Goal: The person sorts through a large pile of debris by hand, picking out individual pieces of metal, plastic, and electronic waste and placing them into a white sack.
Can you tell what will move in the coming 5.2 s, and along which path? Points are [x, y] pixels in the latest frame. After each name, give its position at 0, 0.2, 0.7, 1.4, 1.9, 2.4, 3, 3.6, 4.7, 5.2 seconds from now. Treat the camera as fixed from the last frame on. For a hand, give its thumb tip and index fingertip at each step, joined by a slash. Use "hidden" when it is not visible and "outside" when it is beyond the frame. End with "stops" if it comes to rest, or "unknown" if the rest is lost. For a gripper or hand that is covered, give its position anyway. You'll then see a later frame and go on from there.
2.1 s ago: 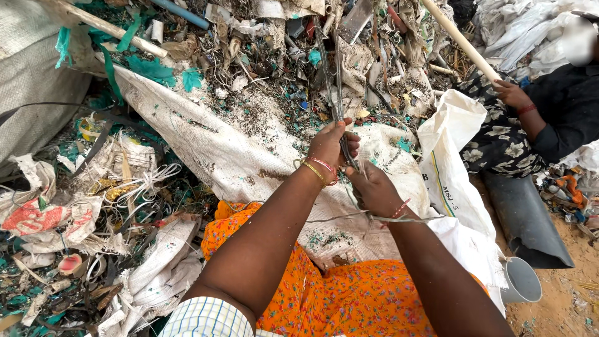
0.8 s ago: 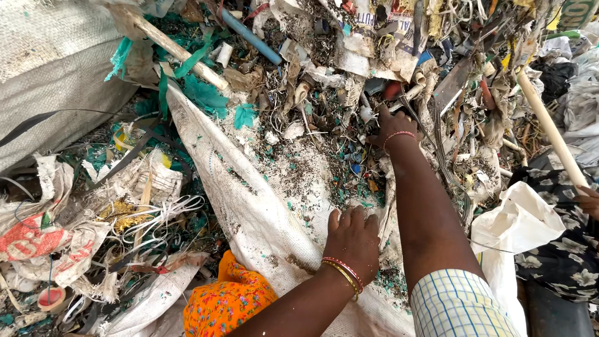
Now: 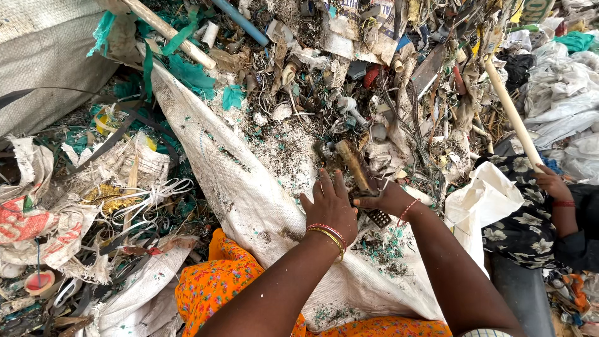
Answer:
black L-shaped bar: hidden [329, 151] [329, 151] [329, 151] [364, 199] [410, 264] [413, 250] [425, 222] [429, 230] [433, 235]
tan broken pipe shard: hidden hidden hidden hidden hidden [423, 262] [414, 254] [510, 252] [521, 262] [464, 254]
dirt-caked split pipe piece: [354, 166] [395, 277] stops
dirty knotted rope: hidden hidden hidden hidden hidden [420, 297] [428, 296] outside stops
left hand: [352, 211]/[335, 172] [338, 223]/[335, 190] [336, 224]/[329, 191] [339, 216]/[329, 182] [365, 222]/[355, 191] [380, 263]/[387, 229] [398, 240]/[387, 220] [372, 179]/[365, 180] [376, 186]/[370, 184] [390, 201]/[385, 194]
right hand: [360, 204]/[362, 181] [369, 182]/[366, 170] [336, 129]/[357, 115] [340, 152]/[356, 139] [388, 241]/[381, 214] [424, 305]/[418, 274] [415, 266]/[420, 255] [500, 270]/[505, 252] [497, 275]/[526, 258] [470, 263]/[502, 245]

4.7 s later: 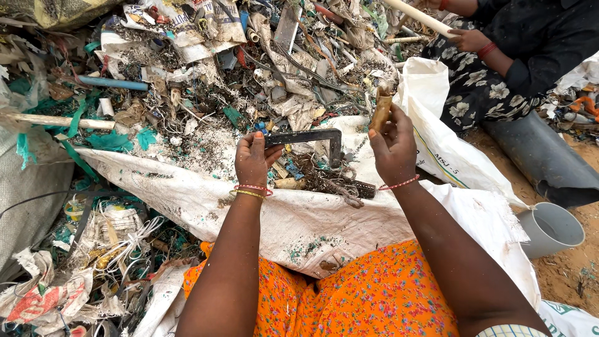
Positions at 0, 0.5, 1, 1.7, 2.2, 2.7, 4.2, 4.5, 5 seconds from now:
black L-shaped bar: [307, 137] [312, 137] [322, 141] [336, 154] [328, 142] [330, 149] [85, 316] stops
tan broken pipe shard: [381, 112] [351, 135] [387, 129] [385, 130] [365, 142] [366, 139] [422, 127] [414, 106] [340, 137]
dark perforated cylindrical valve: [354, 187] [354, 187] [354, 187] [354, 187] [354, 187] [354, 187] [366, 158] [338, 147] [332, 152]
left hand: [257, 133]/[261, 134] [276, 136]/[277, 134] [288, 145]/[287, 138] [315, 178]/[312, 156] [292, 166]/[294, 150] [309, 172]/[306, 157] [356, 180]/[343, 153] [324, 142]/[328, 165] [322, 142]/[328, 156]
right hand: [371, 133]/[386, 108] [359, 139]/[370, 110] [373, 142]/[373, 136] [366, 141]/[375, 125] [367, 150]/[382, 121] [366, 159]/[369, 122] [400, 142]/[406, 132] [405, 134]/[419, 109] [352, 144]/[354, 114]

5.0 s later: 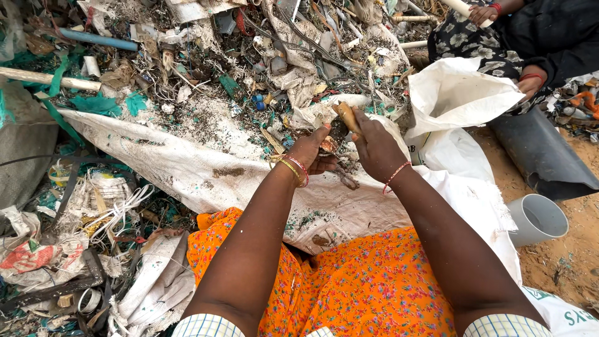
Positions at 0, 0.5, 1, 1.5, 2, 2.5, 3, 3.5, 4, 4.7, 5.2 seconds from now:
tan broken pipe shard: [347, 118] [370, 109] [451, 70] [346, 122] [401, 88] [347, 122] [344, 117] [400, 84] [359, 105] [360, 104] [365, 111]
dark perforated cylindrical valve: [335, 133] [321, 127] [321, 115] [327, 114] [315, 112] [317, 111] [320, 104] [294, 101] [319, 118] [323, 106] [339, 126]
left hand: [327, 121]/[330, 137] [310, 112]/[331, 135] [338, 126]/[325, 103] [338, 132]/[326, 108] [329, 130]/[316, 108] [326, 128]/[313, 105] [336, 128]/[321, 107] [316, 111]/[296, 97] [299, 102]/[319, 111] [334, 124]/[324, 102] [332, 126]/[343, 117]
right hand: [360, 127]/[365, 94] [380, 113]/[371, 110] [445, 98]/[443, 79] [369, 123]/[373, 104] [380, 124]/[384, 100] [365, 131]/[366, 104] [365, 128]/[370, 106] [374, 121]/[384, 97] [370, 128]/[360, 115] [372, 128]/[363, 113] [383, 128]/[372, 115]

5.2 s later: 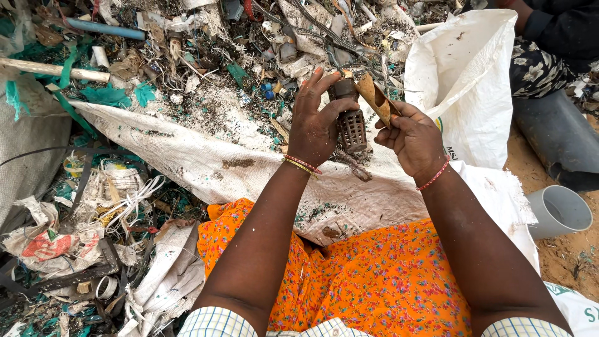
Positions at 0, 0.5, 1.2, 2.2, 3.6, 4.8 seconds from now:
tan broken pipe shard: [376, 99] [354, 102] [370, 90] [377, 111] hidden hidden
dark perforated cylindrical valve: [349, 116] [329, 106] [337, 94] [291, 106] hidden hidden
dirty knotted rope: [357, 168] [357, 168] [357, 168] [357, 168] [357, 168] [372, 110]
left hand: [342, 116]/[354, 106] [335, 112]/[326, 103] [329, 112]/[330, 109] [298, 95]/[291, 99] [293, 106]/[291, 104] [294, 170]/[291, 165]
right hand: [395, 117]/[383, 104] [387, 112]/[388, 89] [333, 129]/[351, 93] [369, 117]/[375, 110] [470, 191]/[480, 177] [377, 110]/[381, 111]

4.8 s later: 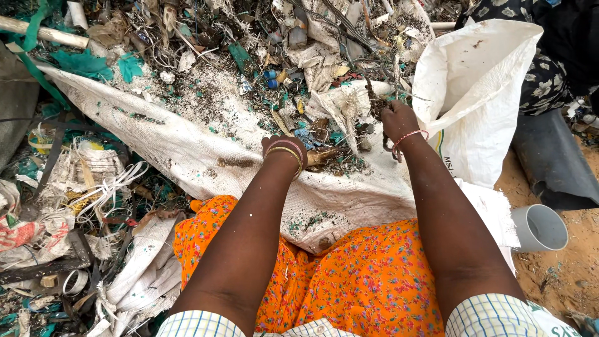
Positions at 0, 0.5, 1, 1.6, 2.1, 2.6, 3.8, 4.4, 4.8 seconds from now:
dirt-caked split pipe piece: [320, 157] [298, 93] [301, 94] [286, 101] [303, 99] [309, 93] [328, 101] [326, 104] [328, 107]
dirty knotted rope: [382, 112] [382, 106] [336, 124] [395, 90] [393, 102] [341, 113] hidden hidden hidden
left hand: [295, 164]/[291, 158] [291, 100]/[298, 83] [302, 104]/[298, 79] [281, 102]/[271, 84] [299, 96]/[286, 79] [301, 88]/[303, 72] [345, 101]/[342, 98] [341, 112]/[344, 103] [337, 113]/[334, 86]
right hand: [385, 112]/[388, 113] [388, 114]/[390, 105] [338, 140]/[341, 115] [400, 92]/[403, 82] [384, 110]/[388, 97] [342, 136]/[344, 113] [331, 148]/[343, 120] [327, 159]/[332, 126] [337, 153]/[342, 123]

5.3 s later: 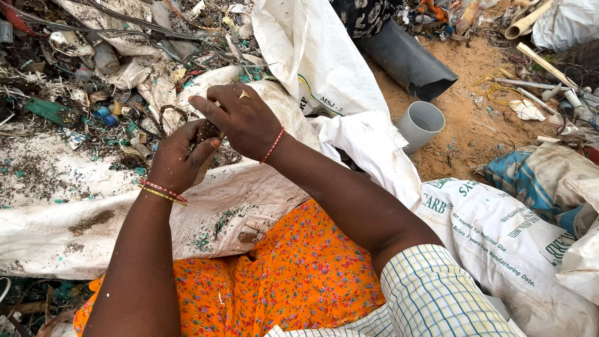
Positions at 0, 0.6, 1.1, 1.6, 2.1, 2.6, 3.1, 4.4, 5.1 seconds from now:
dirt-caked split pipe piece: [213, 136] [215, 112] [206, 122] [206, 136] [265, 53] [333, 103] [365, 179] hidden hidden
dirty knotted rope: hidden hidden hidden hidden [209, 144] [209, 144] [209, 144] [243, 95] [241, 106]
left hand: [220, 143]/[209, 128] [205, 125]/[198, 102] [208, 120]/[205, 115] [190, 117]/[195, 98] [163, 97]/[159, 92] [162, 118]/[146, 112] [153, 140]/[138, 133] [137, 174]/[125, 162] [148, 167]/[131, 155]
right hand: [216, 123]/[196, 98] [230, 141]/[219, 126] [222, 164]/[227, 147] [232, 179]/[224, 171] [264, 93]/[264, 73] [349, 123]/[351, 106] [365, 193]/[378, 196] [240, 95]/[227, 82] [222, 148]/[209, 145]

